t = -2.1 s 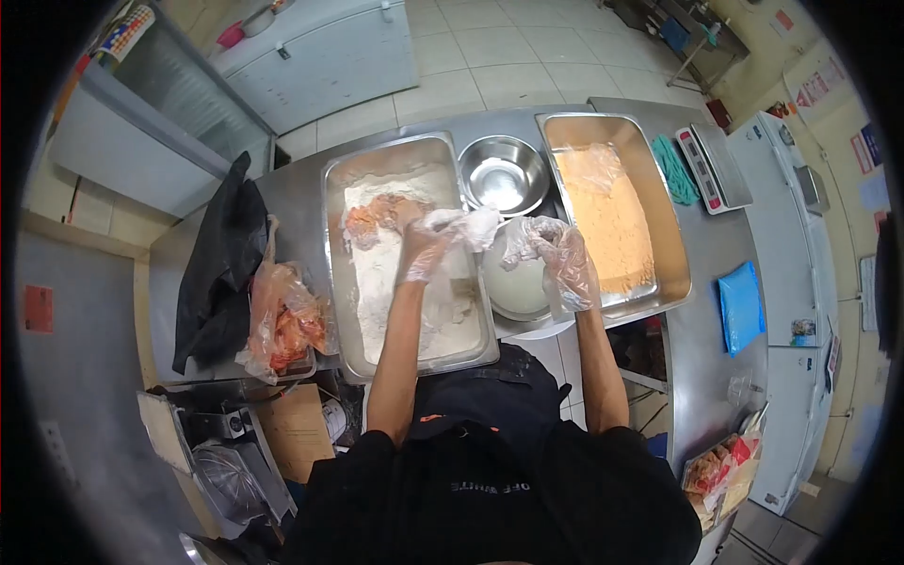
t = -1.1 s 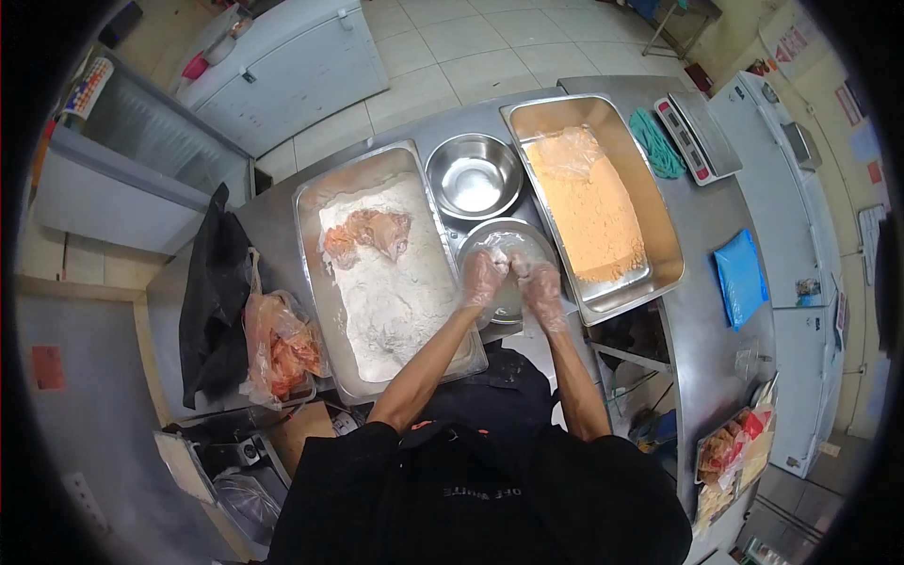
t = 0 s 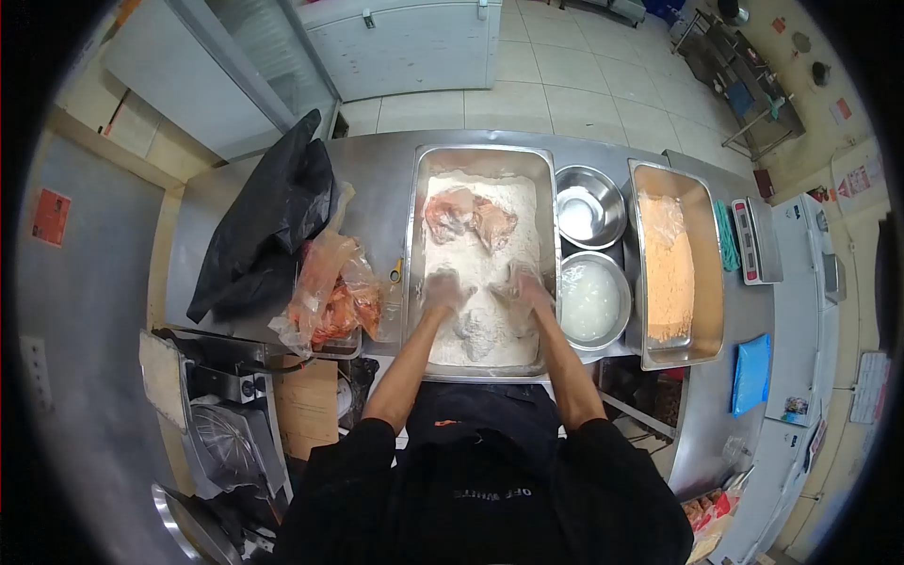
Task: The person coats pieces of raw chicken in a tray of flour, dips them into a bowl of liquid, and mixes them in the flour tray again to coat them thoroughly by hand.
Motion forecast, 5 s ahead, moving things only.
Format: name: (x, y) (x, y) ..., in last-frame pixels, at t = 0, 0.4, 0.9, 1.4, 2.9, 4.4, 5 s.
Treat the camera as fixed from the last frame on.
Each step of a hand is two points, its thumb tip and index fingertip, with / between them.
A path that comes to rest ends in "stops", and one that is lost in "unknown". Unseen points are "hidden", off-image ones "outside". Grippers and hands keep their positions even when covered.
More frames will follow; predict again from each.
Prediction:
floured raw chicken piece: hidden hidden hidden (478, 284) (504, 252) (601, 289) (546, 213)
floured raw chicken piece: hidden (496, 268) (516, 272) (503, 274) (523, 267) (626, 302) (571, 207)
left hand: (470, 285)/(452, 280) (469, 289)/(453, 277) (470, 268)/(470, 268) (487, 280)/(477, 270) (514, 258)/(512, 244) (609, 290)/(603, 283) (561, 212)/(558, 206)
right hand: (504, 294)/(511, 275) (500, 275)/(502, 272) (523, 272)/(520, 267) (502, 273)/(507, 274) (536, 265)/(544, 264) (640, 296)/(641, 296) (589, 224)/(580, 212)

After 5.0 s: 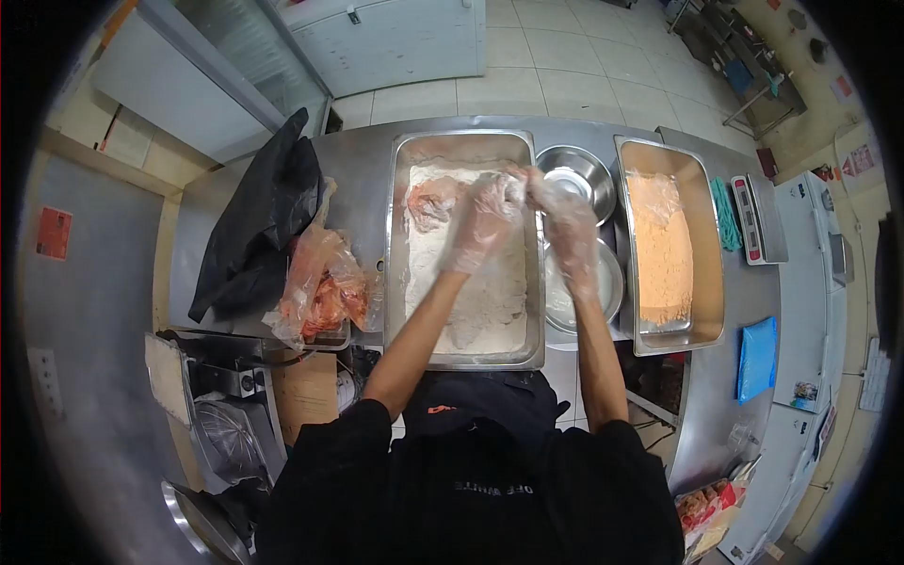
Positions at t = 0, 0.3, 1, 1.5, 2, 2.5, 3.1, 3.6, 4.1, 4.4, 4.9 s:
floured raw chicken piece: hidden hidden hidden (445, 267) (444, 262) (467, 255) (588, 269) (578, 294) (582, 273) (567, 252) hidden
floured raw chicken piece: hidden hidden hidden (466, 265) (465, 256) (508, 249) (608, 284) (604, 305) (613, 292) (604, 273) hidden
left hand: (522, 191)/(518, 185) (439, 260)/(436, 258) (432, 299)/(426, 294) (453, 263)/(446, 255) (454, 266)/(442, 265) (477, 256)/(455, 257) (581, 268)/(578, 268) (581, 299)/(578, 300) (579, 273)/(575, 266) (577, 257)/(572, 250) (454, 244)/(443, 229)
right hand: (554, 202)/(544, 190) (503, 258)/(506, 252) (505, 288)/(508, 286) (484, 273)/(480, 261) (467, 263)/(465, 259) (507, 247)/(507, 233) (614, 281)/(614, 275) (603, 306)/(602, 309) (629, 286)/(629, 290) (621, 267)/(621, 271) (504, 259)/(508, 257)

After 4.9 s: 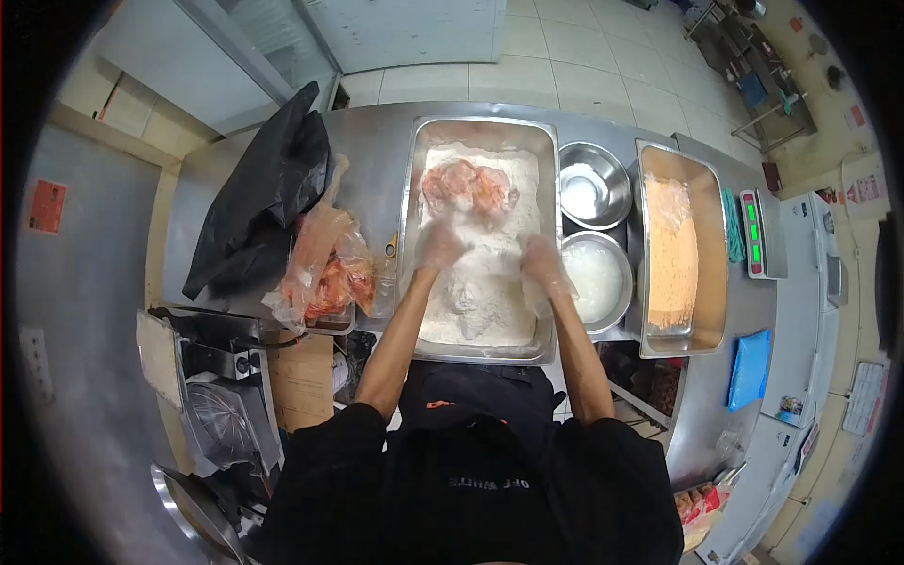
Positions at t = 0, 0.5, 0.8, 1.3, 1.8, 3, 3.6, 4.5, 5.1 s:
floured raw chicken piece: hidden hidden (459, 267) (476, 247) (461, 239) (541, 229) (602, 275) (601, 276) (625, 263)
floured raw chicken piece: hidden hidden (512, 290) (492, 253) (491, 242) (580, 240) (596, 287) (606, 294) (640, 283)
left hand: (474, 235)/(463, 218) (471, 288)/(456, 264) (461, 275)/(456, 261) (477, 258)/(472, 253) (468, 238)/(466, 223) (540, 245)/(548, 200) (598, 275)/(601, 261) (604, 281)/(599, 265) (628, 267)/(626, 255)
right hand: (521, 253)/(525, 251) (509, 294)/(503, 297) (517, 291)/(520, 289) (502, 263)/(513, 249) (493, 240)/(505, 247) (618, 248)/(623, 236) (622, 304)/(626, 297) (629, 298)/(636, 294) (676, 299)/(681, 290)

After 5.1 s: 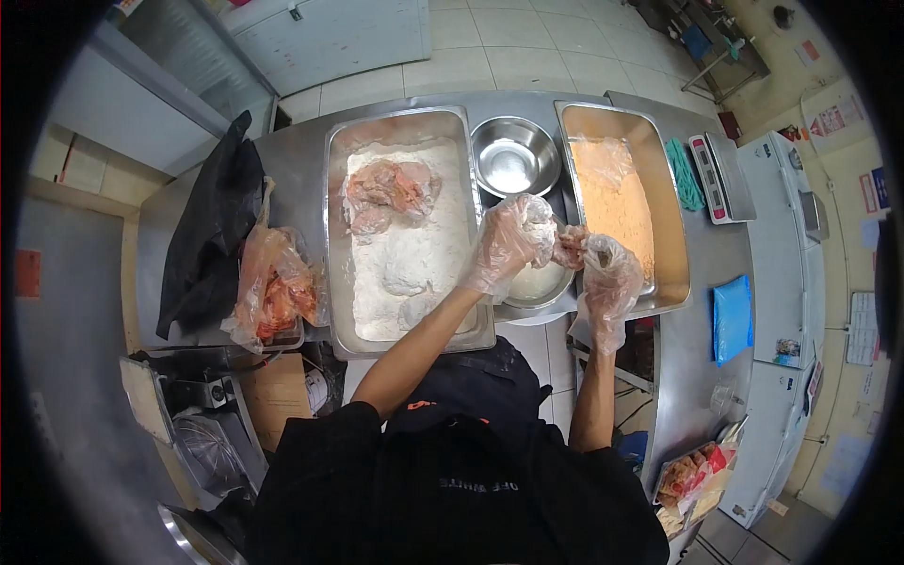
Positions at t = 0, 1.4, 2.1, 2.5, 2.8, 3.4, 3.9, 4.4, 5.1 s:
floured raw chicken piece: (571, 246) (440, 160) stops
floured raw chicken piece: (405, 271) (402, 285) (398, 283) (393, 267) (396, 260) (378, 268) (374, 259) (434, 240) (525, 250)
floured raw chicken piece: (415, 311) (424, 311) (433, 287) (430, 272) (428, 268) (415, 252) (410, 252) (540, 242) (562, 261)
left hand: (541, 230)/(537, 217) (401, 300)/(393, 266) (392, 302)/(381, 267) (402, 266)/(388, 256) (409, 258)/(391, 251) (382, 263)/(379, 255) (377, 260)/(375, 254) (420, 252)/(411, 239) (523, 245)/(523, 241)
right hand: (594, 252)/(598, 242) (435, 309)/(436, 302) (445, 293)/(453, 280) (438, 274)/(443, 272) (433, 266)/(438, 269) (416, 254)/(425, 256) (396, 251)/(399, 248) (540, 233)/(542, 223) (560, 260)/(564, 262)

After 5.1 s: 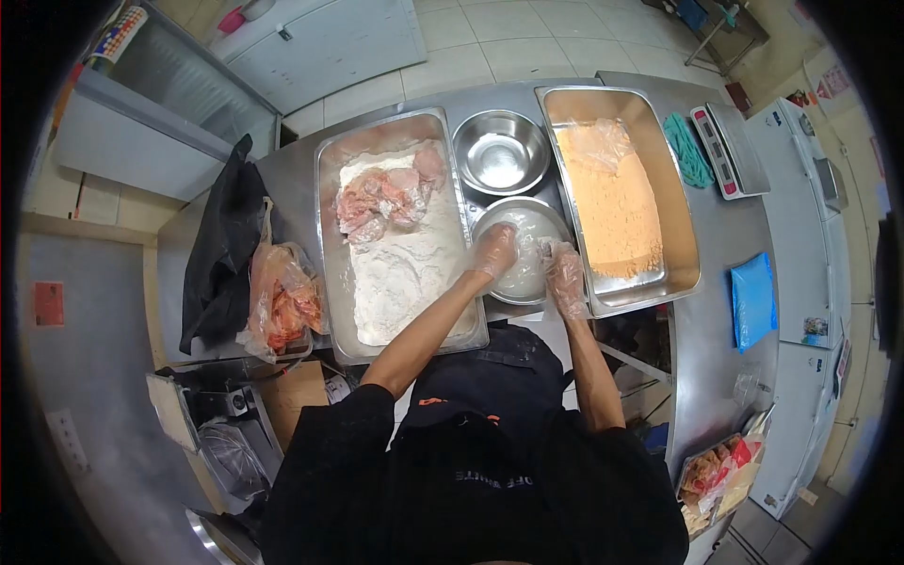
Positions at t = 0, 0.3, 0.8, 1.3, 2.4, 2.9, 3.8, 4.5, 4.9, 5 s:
floured raw chicken piece: (510, 246) (521, 251) (515, 235) (379, 178) hidden hidden hidden hidden hidden hidden
floured raw chicken piece: (547, 254) (542, 257) (548, 247) (425, 173) hidden hidden hidden hidden hidden hidden
floured raw chicken piece: hidden hidden hidden hidden (414, 289) (409, 278) (393, 237) (510, 244) (533, 247) (532, 246)
left hand: (510, 240)/(510, 236) (519, 255)/(519, 253) (527, 244)/(513, 241) (392, 185)/(384, 176) (412, 311)/(400, 271) (405, 305)/(385, 267) (389, 292)/(378, 265) (393, 298)/(388, 275) (393, 304)/(389, 280) (388, 304)/(383, 279)
right hand: (550, 252)/(556, 254) (545, 255)/(546, 253) (551, 236)/(557, 248) (422, 175)/(428, 166) (440, 296)/(439, 275) (406, 279)/(414, 273) (394, 233)/(397, 224) (525, 234)/(525, 226) (528, 237)/(543, 237) (531, 235)/(542, 238)

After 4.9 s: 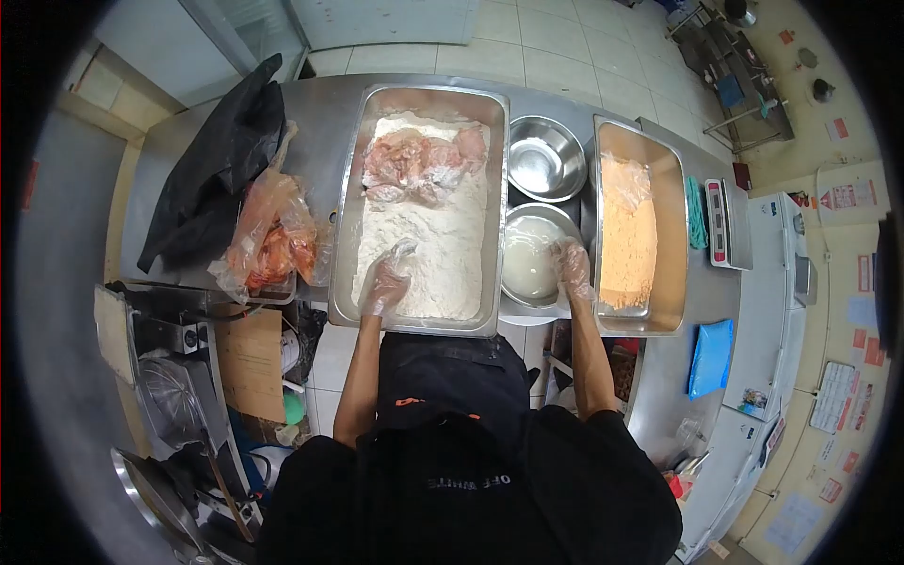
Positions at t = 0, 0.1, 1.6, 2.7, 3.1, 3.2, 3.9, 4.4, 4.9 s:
left hand: (409, 274)/(412, 248) (407, 273)/(409, 245) (389, 210)/(391, 210) (400, 152)/(392, 155) (388, 232)/(383, 235) (386, 234)/(384, 241) (395, 265)/(395, 273) (401, 289)/(398, 294) (387, 287)/(384, 292)
right hand: (552, 246)/(563, 250) (556, 245)/(563, 250) (429, 207)/(429, 209) (411, 168)/(416, 164) (446, 235)/(452, 235) (443, 234)/(448, 235) (434, 260)/(431, 260) (444, 287)/(445, 284) (452, 280)/(453, 281)

